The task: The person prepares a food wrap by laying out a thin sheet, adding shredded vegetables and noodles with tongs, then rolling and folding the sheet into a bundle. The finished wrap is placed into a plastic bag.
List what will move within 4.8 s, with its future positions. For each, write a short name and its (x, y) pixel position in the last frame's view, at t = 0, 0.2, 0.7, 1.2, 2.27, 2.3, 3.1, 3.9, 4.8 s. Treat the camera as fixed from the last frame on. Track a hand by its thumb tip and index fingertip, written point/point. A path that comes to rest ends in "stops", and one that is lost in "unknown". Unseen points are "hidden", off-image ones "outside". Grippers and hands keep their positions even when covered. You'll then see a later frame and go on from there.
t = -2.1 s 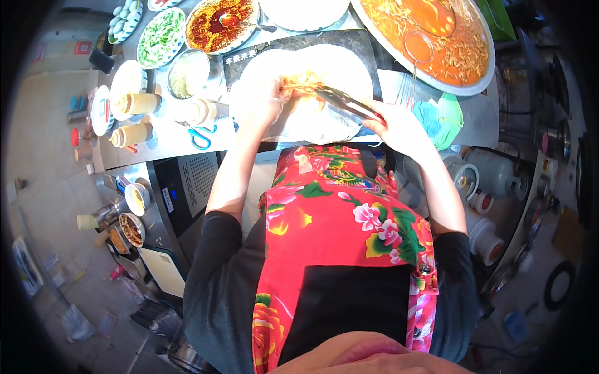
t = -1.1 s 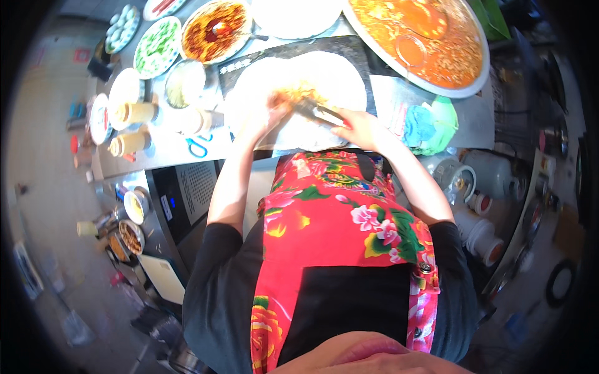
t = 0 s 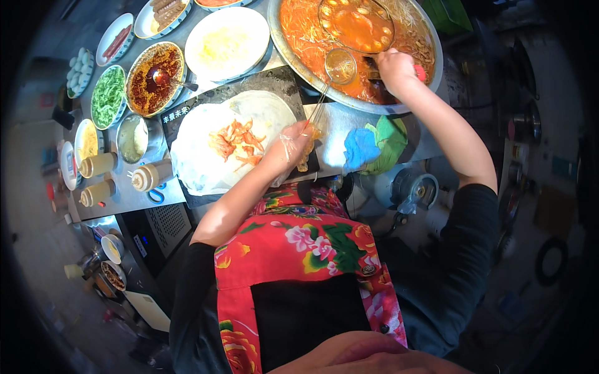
metal tongs with red handles: (374, 67) (380, 76) (359, 67) (361, 61) (416, 33) (417, 32) (270, 129) (249, 47) (262, 131)
small wire strainer with red handle: (327, 89) (318, 86) (319, 88) (320, 89) (326, 102) stops
clump of brown braised shreds: hidden hidden (334, 65) (335, 66) (386, 10) (386, 9) (244, 126) (234, 144) (234, 144)
bunch of pale yellow noodles: hidden hidden hidden hidden hidden hidden hidden (224, 54) (223, 136)
left hand: (313, 128)/(310, 129) (303, 132)/(297, 130) (310, 117)/(315, 123) (309, 126)/(314, 131) (316, 142)/(310, 135) (308, 143)/(302, 133) (188, 212)/(189, 200) (195, 230)/(194, 222) (205, 173)/(204, 160)
right hand: (391, 69)/(390, 62) (382, 71)/(383, 69) (385, 79)/(386, 63) (388, 73)/(383, 59) (434, 59)/(434, 39) (430, 59)/(431, 39) (282, 147)/(287, 121) (251, 53)/(241, 37) (275, 153)/(271, 127)

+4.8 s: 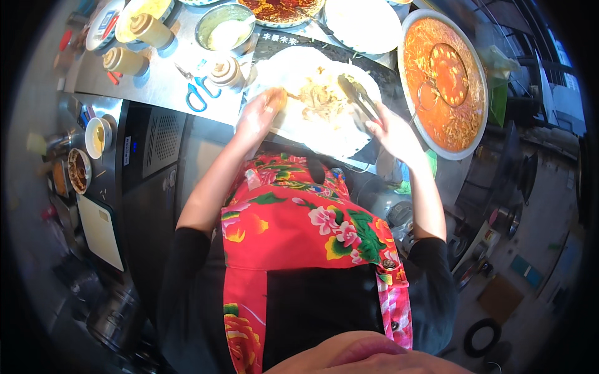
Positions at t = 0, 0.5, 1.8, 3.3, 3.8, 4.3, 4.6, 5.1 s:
metal tongs with red handles: (360, 101) (455, 130) (480, 109) outside outside (377, 124) (409, 41) (404, 33)
small wire strainer with red handle: (416, 112) (416, 112) (428, 106) hidden hidden (439, 124) stops
bunch of pale yellow noodles: (346, 84) (348, 100) (348, 100) (348, 100) (348, 100) (348, 100) (348, 100) hidden
bunch of shredded cucumber: hidden hidden hidden outside outside (358, 99) (334, 109) (334, 109)
metal chili spoon: (315, 21) (315, 21) (315, 21) (315, 21) (315, 21) (315, 21) (315, 21) outside
left hand: (278, 104)/(279, 92) (355, 105)/(356, 98) (404, 135)/(390, 134) (176, 149)/(182, 137) (173, 137)/(180, 126) (230, 119)/(241, 110) (224, 130)/(234, 118) (192, 157)/(199, 144)
right hand: (364, 125)/(367, 103) (457, 147)/(461, 135) (478, 132)/(484, 116) outside outside (387, 157)/(400, 131) (403, 65)/(416, 55) (335, 5)/(335, 3)

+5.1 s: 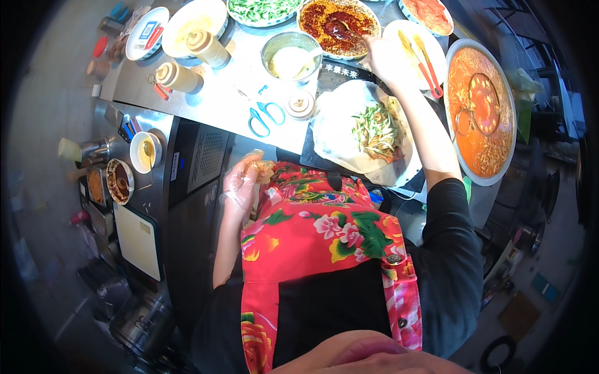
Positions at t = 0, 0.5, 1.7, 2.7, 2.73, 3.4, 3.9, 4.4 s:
metal chili spoon: (353, 34) (336, 57) (350, 45) (349, 58) stops
white plastic spoon: (306, 59) (306, 59) (306, 59) (387, 112) (392, 120) (305, 66) stops
multi-nozzle sauce squeeze bottle: (300, 104) (300, 104) (300, 104) (300, 104) (300, 104) (306, 107) (416, 98) (421, 98)
left hand: (256, 167)/(262, 156) (268, 157)/(275, 145) (281, 152)/(287, 142) (265, 150)/(272, 139) (266, 148)/(273, 138) (280, 91)/(290, 85) (309, 124)/(315, 116) (315, 122)/(322, 119)
right hand: (367, 42)/(366, 39) (343, 53)/(338, 55) (364, 51)/(367, 46) (390, 115)/(387, 111) (400, 121)/(399, 117) (330, 106)/(313, 117) (398, 110)/(416, 93) (403, 103)/(428, 92)

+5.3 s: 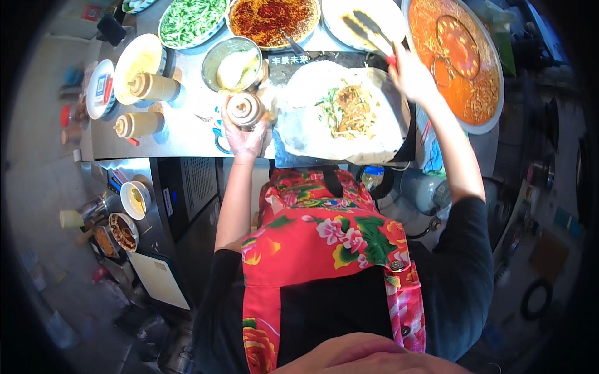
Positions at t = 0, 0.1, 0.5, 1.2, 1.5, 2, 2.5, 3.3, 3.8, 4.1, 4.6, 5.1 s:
metal tongs with red handles: (373, 37) (371, 95) (352, 115) (355, 114) (369, 116) (357, 114) (384, 126) (370, 80) (401, 114) (381, 111) (375, 32) (375, 32)
left hand: (267, 117)/(228, 97) (266, 120)/(229, 99) (314, 140)/(316, 118) (318, 121)/(313, 107) (316, 116)/(313, 106) (320, 94)/(321, 83) (323, 86)/(328, 75) (312, 90)/(308, 76) (317, 97)/(313, 83) (340, 159)/(335, 158) (346, 161)/(341, 161) (333, 142)/(333, 130)
right hand: (387, 66)/(392, 42) (389, 110)/(394, 84) (371, 138)/(376, 115) (381, 131)/(380, 108) (379, 136)/(385, 114) (378, 144)/(383, 125) (380, 150)/(389, 133) (389, 100)/(386, 79) (420, 129)/(413, 106) (415, 116)/(397, 94) (362, 129)/(362, 124) (355, 158)/(356, 155)

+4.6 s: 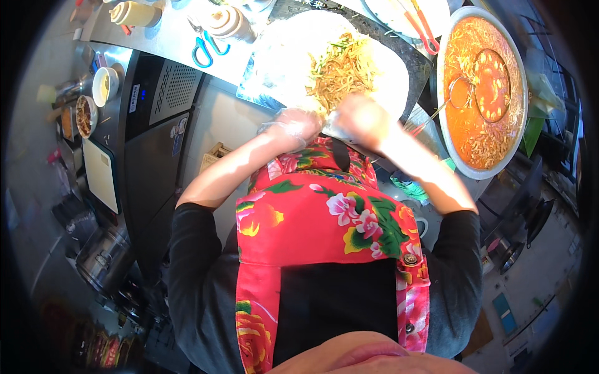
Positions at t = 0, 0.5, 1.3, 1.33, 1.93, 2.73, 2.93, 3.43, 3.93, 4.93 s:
thin white wrap sheet: (330, 75) (333, 73) (341, 61) (341, 62) (349, 59) (335, 54) (333, 56) (321, 50) (307, 47) (327, 74)
left hand: (317, 129)/(312, 126) (308, 99)/(314, 86) (344, 89)/(351, 75) (341, 91)/(350, 78) (340, 93)/(350, 80) (342, 98)/(344, 88) (344, 96)/(348, 86) (323, 74)/(313, 55) (323, 61)/(289, 35) (331, 95)/(338, 60)
right hand: (350, 104)/(352, 99) (328, 131)/(330, 127) (360, 67)/(365, 59) (362, 67)/(369, 59) (388, 114)/(395, 113) (328, 59)/(331, 58) (340, 53)/(331, 48) (345, 63)/(319, 39) (327, 51)/(297, 22) (337, 98)/(333, 77)

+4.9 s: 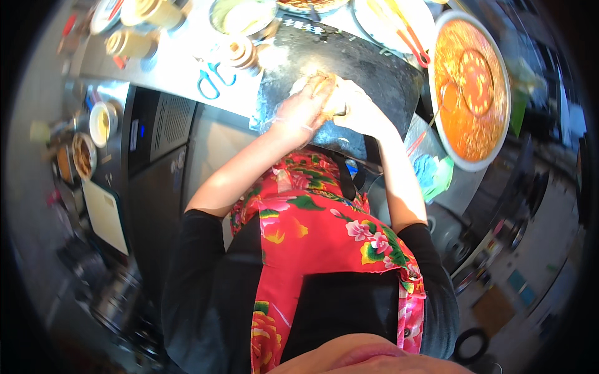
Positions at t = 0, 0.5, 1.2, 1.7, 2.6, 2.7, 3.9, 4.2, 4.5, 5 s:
clear plastic bag: hidden hidden (421, 192) (411, 186) (418, 235) (399, 227) (328, 119) (341, 103) (343, 94) (352, 157)
left hand: (327, 116)/(329, 81) (353, 150)/(363, 152) (329, 172)/(331, 177) (295, 97)/(295, 97) (385, 182)/(379, 177) (383, 172)/(381, 166) (306, 127)/(310, 79) (292, 93)/(286, 73) (271, 79)/(284, 68) (286, 142)/(299, 143)
right hand: (332, 118)/(326, 97) (321, 182)/(333, 171) (335, 187)/(336, 183) (394, 174)/(390, 177) (415, 206)/(414, 194) (386, 198)/(383, 190) (371, 110)/(388, 88) (389, 119)/(396, 85) (394, 95)/(391, 80) (400, 142)/(401, 135)

